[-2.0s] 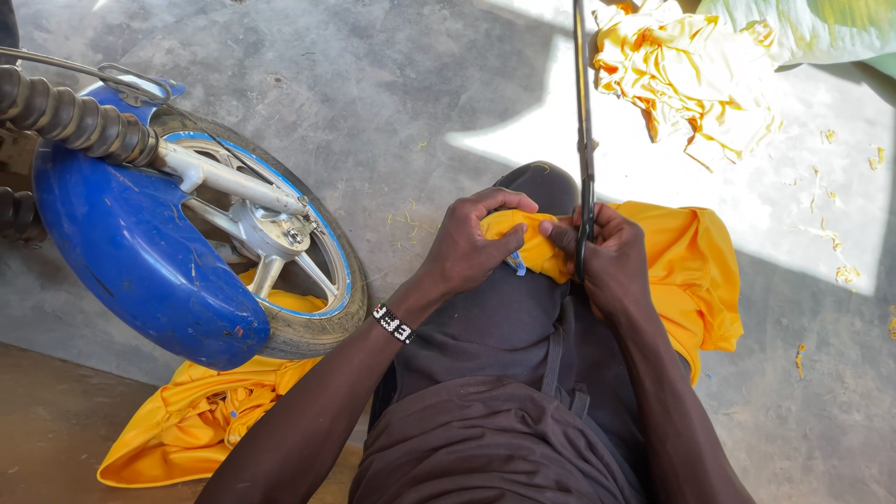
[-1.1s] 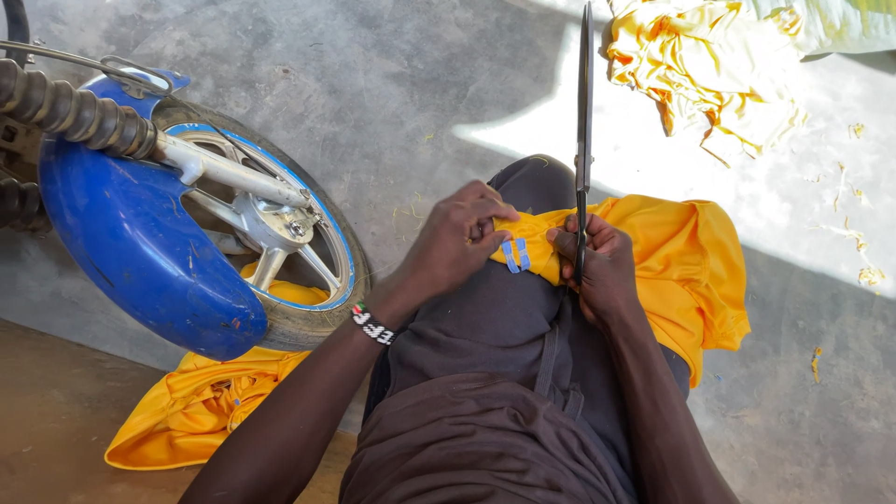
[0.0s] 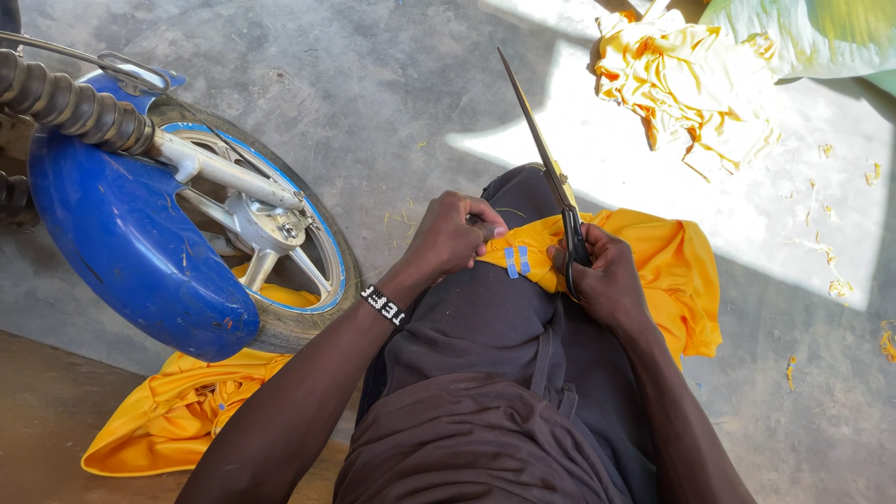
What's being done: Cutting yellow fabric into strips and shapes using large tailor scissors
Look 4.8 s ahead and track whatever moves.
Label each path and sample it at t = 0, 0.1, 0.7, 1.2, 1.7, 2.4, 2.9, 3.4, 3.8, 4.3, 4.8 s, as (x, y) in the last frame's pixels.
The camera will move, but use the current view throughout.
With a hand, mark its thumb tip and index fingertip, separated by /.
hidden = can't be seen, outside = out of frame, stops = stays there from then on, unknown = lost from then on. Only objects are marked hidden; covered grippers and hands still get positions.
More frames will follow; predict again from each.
large black-handled tailor scissors: (557, 178) (556, 180) (611, 251) (601, 254) (571, 169) (570, 194) (643, 270) (643, 277) (637, 271) (612, 265) (606, 266)
yellow garment with blue stripes: (641, 260) (642, 262) (605, 269) (607, 272) (641, 263) (637, 251) (645, 252) (660, 243) (662, 231) (645, 225) (639, 226)
left hand: (499, 228)/(505, 231) (496, 223)/(502, 227) (480, 200)/(488, 209) (484, 201)/(493, 208) (453, 194)/(453, 204) (522, 213)/(523, 205) (561, 200)/(559, 157) (593, 220)/(579, 172) (605, 224)/(592, 166) (587, 236)/(580, 177) (591, 238)/(586, 197)
right hand: (545, 248)/(562, 254) (546, 251)/(562, 256) (629, 330)/(692, 321) (636, 325)/(691, 317) (542, 245)/(567, 242) (540, 279)/(568, 277) (632, 349)/(684, 360) (630, 354)/(691, 369) (618, 352)/(680, 362) (589, 351)/(658, 350) (584, 357)/(649, 343)

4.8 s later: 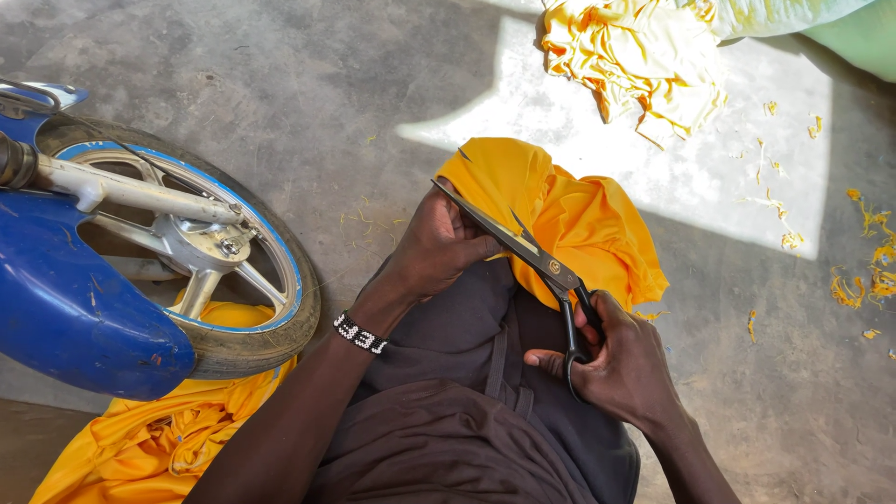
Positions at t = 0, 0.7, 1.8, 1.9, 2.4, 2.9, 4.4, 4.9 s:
large black-handled tailor scissors: (543, 260) (576, 275) (574, 279) (573, 283) (563, 289) (557, 276) (594, 305) (585, 314)
yellow garment with blue stripes: (563, 221) (571, 230) (579, 229) (579, 229) (580, 231) (574, 230) (616, 248) (596, 240)
left hand: (515, 238)/(508, 194) (515, 221)/(515, 183) (517, 214)/(515, 170) (522, 227)/(515, 170) (517, 240)/(511, 184) (520, 238)/(510, 165) (574, 283)/(565, 222) (554, 268)/(538, 217)
right hand: (528, 357)/(591, 335) (560, 359)/(625, 361) (557, 362)/(622, 366) (554, 369)/(622, 366) (545, 379)/(613, 370) (547, 359)/(596, 365) (573, 382)/(635, 389) (568, 404)/(633, 394)

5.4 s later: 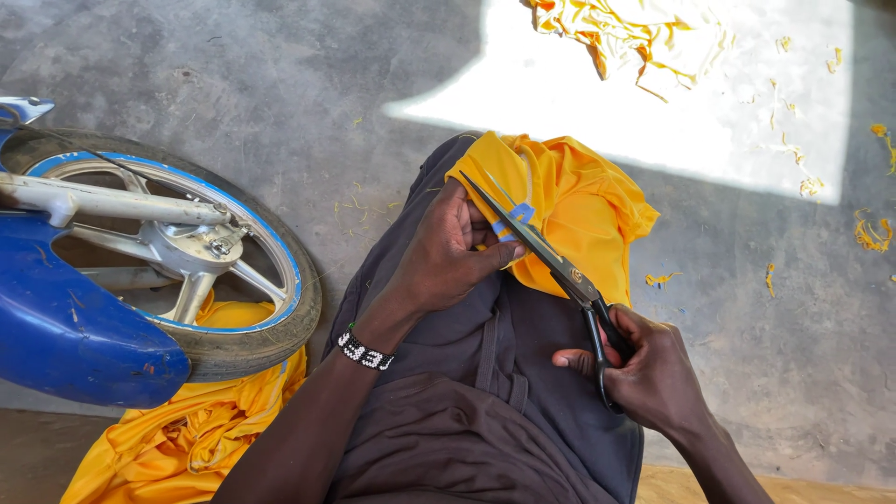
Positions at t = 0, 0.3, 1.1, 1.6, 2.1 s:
large black-handled tailor scissors: (566, 270) (577, 277) (557, 259) (552, 251) (582, 226)
left hand: (524, 247)/(508, 197) (520, 226)/(511, 184) (526, 258)/(505, 205) (522, 262)/(495, 218) (522, 261)/(509, 220)
right hand: (555, 357)/(626, 357) (561, 365)/(631, 361) (545, 353)/(611, 340) (540, 344)/(603, 329) (565, 299)/(589, 312)

